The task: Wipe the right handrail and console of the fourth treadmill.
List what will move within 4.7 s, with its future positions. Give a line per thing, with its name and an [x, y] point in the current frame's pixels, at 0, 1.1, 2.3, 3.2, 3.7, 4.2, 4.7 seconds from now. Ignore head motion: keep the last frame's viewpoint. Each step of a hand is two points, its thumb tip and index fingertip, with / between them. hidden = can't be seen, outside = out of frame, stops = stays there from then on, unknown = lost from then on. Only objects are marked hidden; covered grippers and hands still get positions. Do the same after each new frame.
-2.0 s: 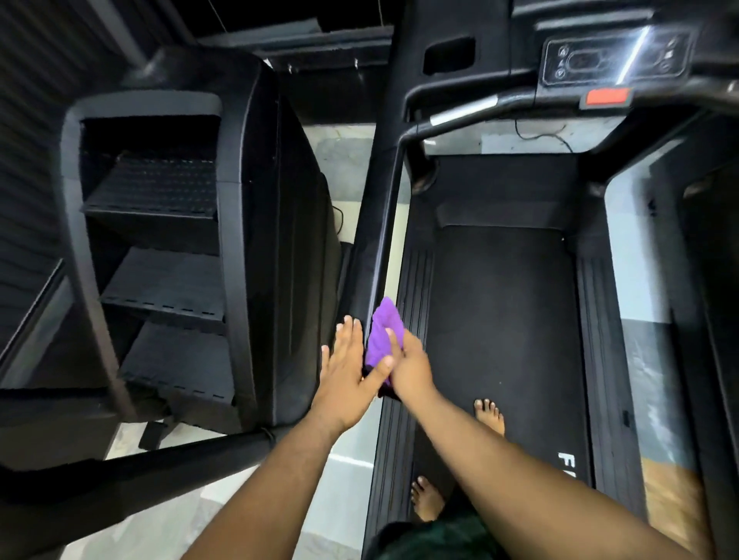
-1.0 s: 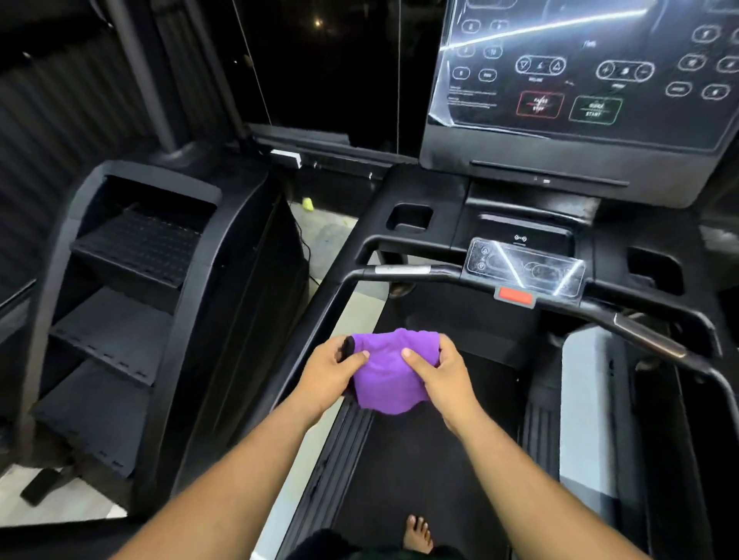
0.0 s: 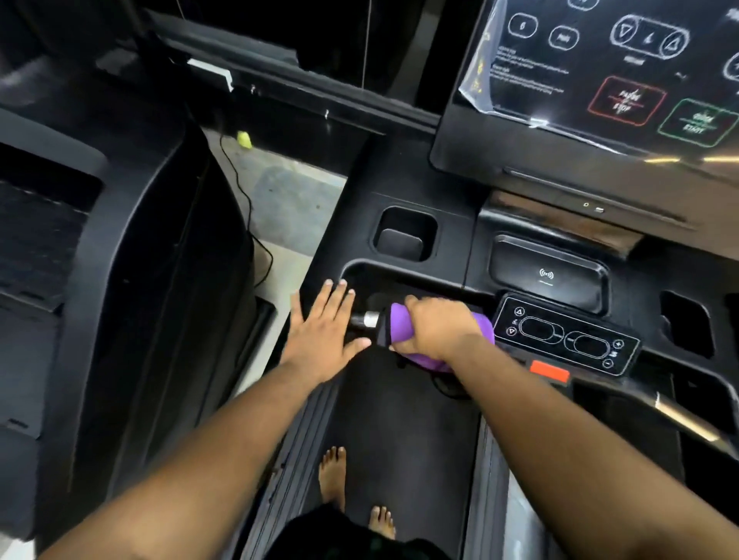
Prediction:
purple and dark gray towel: [433, 337] [397, 322] [442, 322] [418, 268] [452, 218] [364, 217] [393, 247]
left hand: [367, 337]/[348, 290] [345, 354]/[337, 280] [351, 351]/[341, 279] [375, 329]/[356, 246] [381, 282]/[344, 227] [373, 282]/[311, 229] [365, 281]/[313, 230]
right hand: [394, 344]/[414, 311] [370, 349]/[375, 309] [407, 361]/[426, 317] [428, 265]/[412, 218] [401, 211]/[427, 184] [343, 233]/[336, 205] [384, 276]/[377, 241]

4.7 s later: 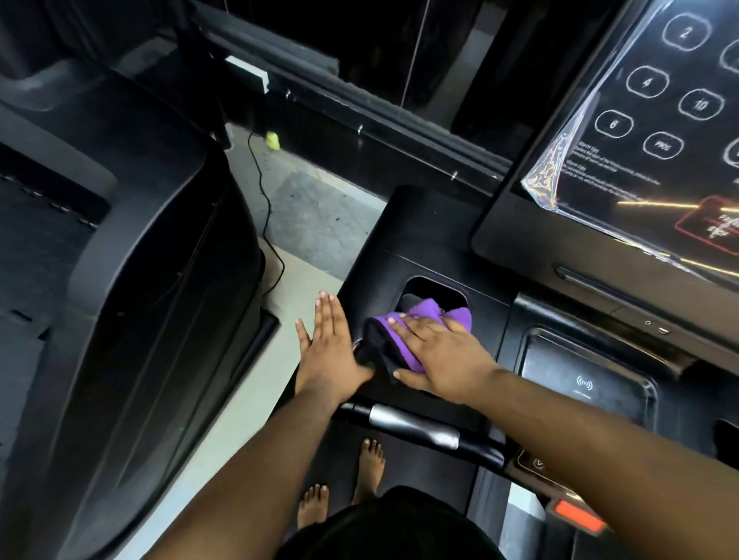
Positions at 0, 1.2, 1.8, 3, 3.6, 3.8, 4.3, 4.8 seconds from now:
purple and dark gray towel: [413, 333] [483, 317] [475, 346] [444, 321] [455, 311] [442, 287] [413, 298] [404, 310]
left hand: [376, 360]/[327, 295] [381, 363]/[369, 302] [379, 362]/[369, 300] [380, 362]/[369, 300] [378, 361]/[370, 299] [379, 362]/[369, 298] [370, 358]/[339, 303] [334, 432]/[297, 382]
right hand: [399, 371]/[396, 319] [441, 329]/[459, 286] [442, 371]/[444, 320] [390, 358]/[417, 340] [443, 332]/[462, 286] [423, 291]/[440, 256] [397, 306]/[398, 276] [372, 318]/[378, 285]

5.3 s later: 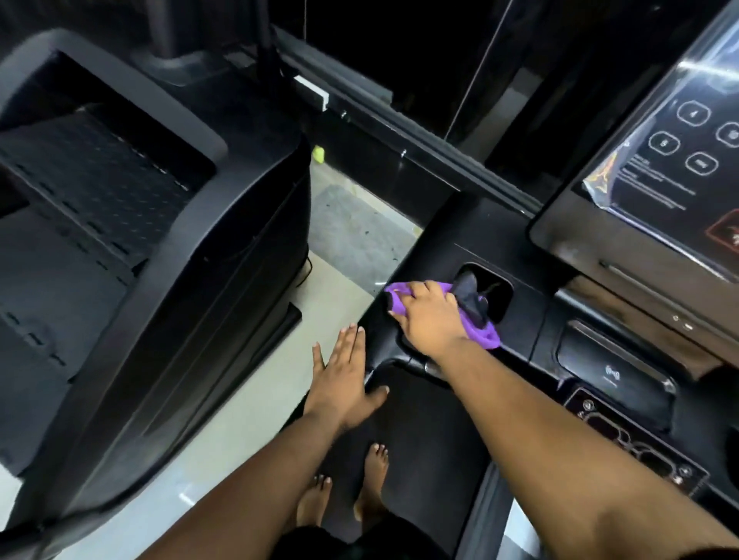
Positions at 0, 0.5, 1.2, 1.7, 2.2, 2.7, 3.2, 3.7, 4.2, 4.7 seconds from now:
purple and dark gray towel: [448, 309] [388, 428] outside outside hidden outside outside outside outside outside
left hand: [386, 382]/[356, 323] [372, 470]/[326, 392] outside unknown
right hand: [392, 314]/[399, 293] [366, 430]/[367, 416] outside outside unknown

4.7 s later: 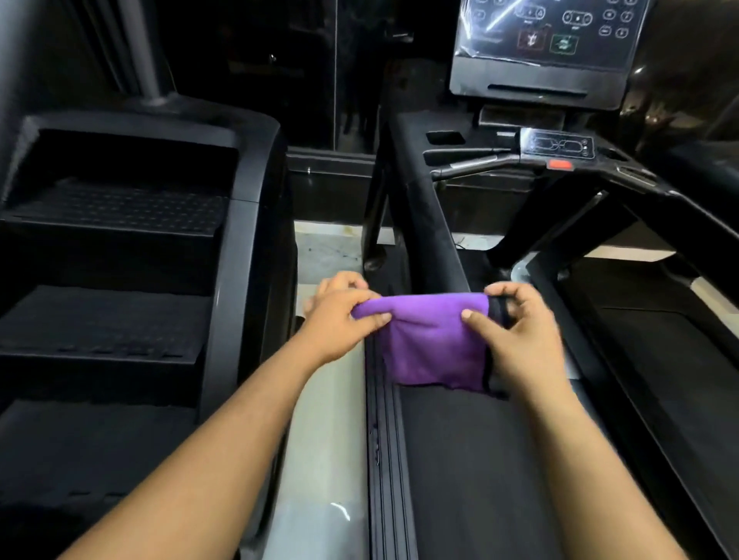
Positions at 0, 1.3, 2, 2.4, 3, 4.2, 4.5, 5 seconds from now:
purple and dark gray towel: [436, 338] [441, 302] [439, 277] [434, 281] [431, 260] [421, 242] [418, 224] [414, 200]
left hand: [388, 315]/[384, 312] [407, 253]/[422, 230] [406, 236]/[422, 221] [406, 234]/[423, 221] [402, 227]/[417, 217] [395, 201]/[408, 189] [396, 190]/[406, 179] [400, 170]/[410, 164]
right hand: [466, 315]/[486, 295] [402, 344]/[400, 317] [397, 303]/[400, 274] [396, 311]/[398, 286] [409, 283]/[413, 249] [394, 267]/[392, 248] [399, 247]/[401, 216] [397, 219]/[400, 203]

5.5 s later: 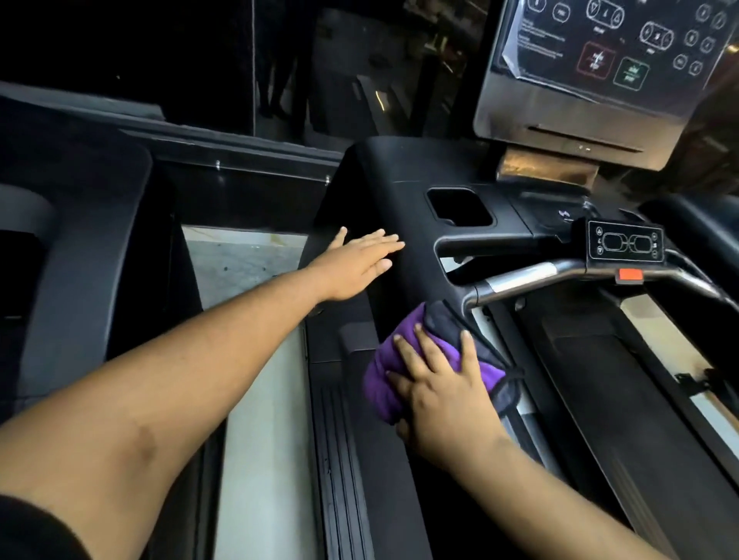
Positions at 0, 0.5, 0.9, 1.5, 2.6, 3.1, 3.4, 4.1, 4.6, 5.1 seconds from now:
purple and dark gray towel: [436, 358] [427, 320] [403, 248] [404, 214] [418, 246] [507, 272] [455, 302] [430, 338] [432, 355] [452, 398]
left hand: [386, 260]/[399, 240] [386, 232]/[395, 215] [392, 188]/[404, 174] [393, 158]/[401, 147] [433, 188]/[452, 182] [443, 239]/[459, 217] [436, 235]/[446, 216] [416, 254]/[422, 230] [404, 279]/[414, 251] [410, 331]/[413, 294]
right hand: [397, 415]/[390, 364] [399, 367]/[397, 323] [374, 276]/[378, 238] [376, 231]/[384, 197] [404, 273]/[418, 248] [477, 271]/[497, 276] [437, 330]/[442, 299] [384, 369]/[380, 333] [386, 394]/[387, 353] [425, 450]/[415, 383]

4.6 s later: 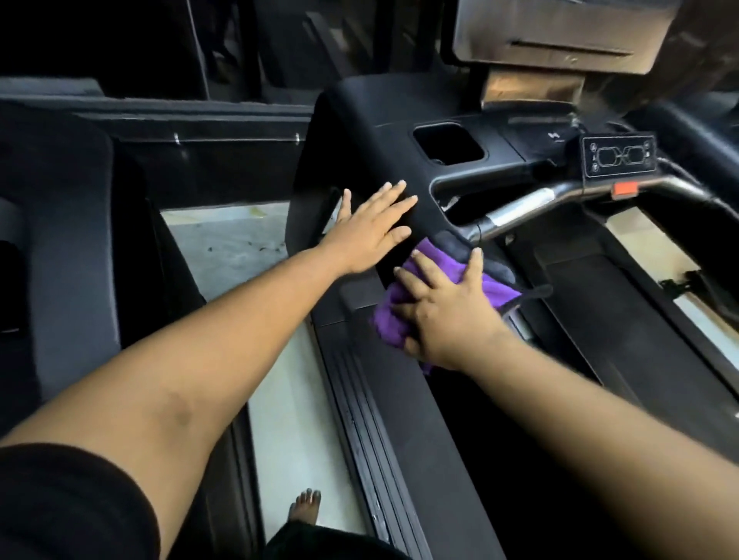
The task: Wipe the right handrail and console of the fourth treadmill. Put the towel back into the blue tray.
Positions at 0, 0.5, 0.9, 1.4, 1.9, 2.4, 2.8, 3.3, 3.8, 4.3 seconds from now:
purple and dark gray towel: [445, 298] [472, 334] [507, 404] [512, 420] outside outside outside outside hidden hidden
left hand: [405, 228]/[410, 197] [419, 278]/[416, 241] [451, 290]/[444, 252] [459, 339]/[454, 307] [484, 400]/[469, 348] outside outside outside unknown
right hand: [405, 341]/[399, 303] [453, 385]/[433, 327] [483, 459]/[461, 388] [470, 478]/[454, 414] outside/[548, 554] outside outside outside unknown

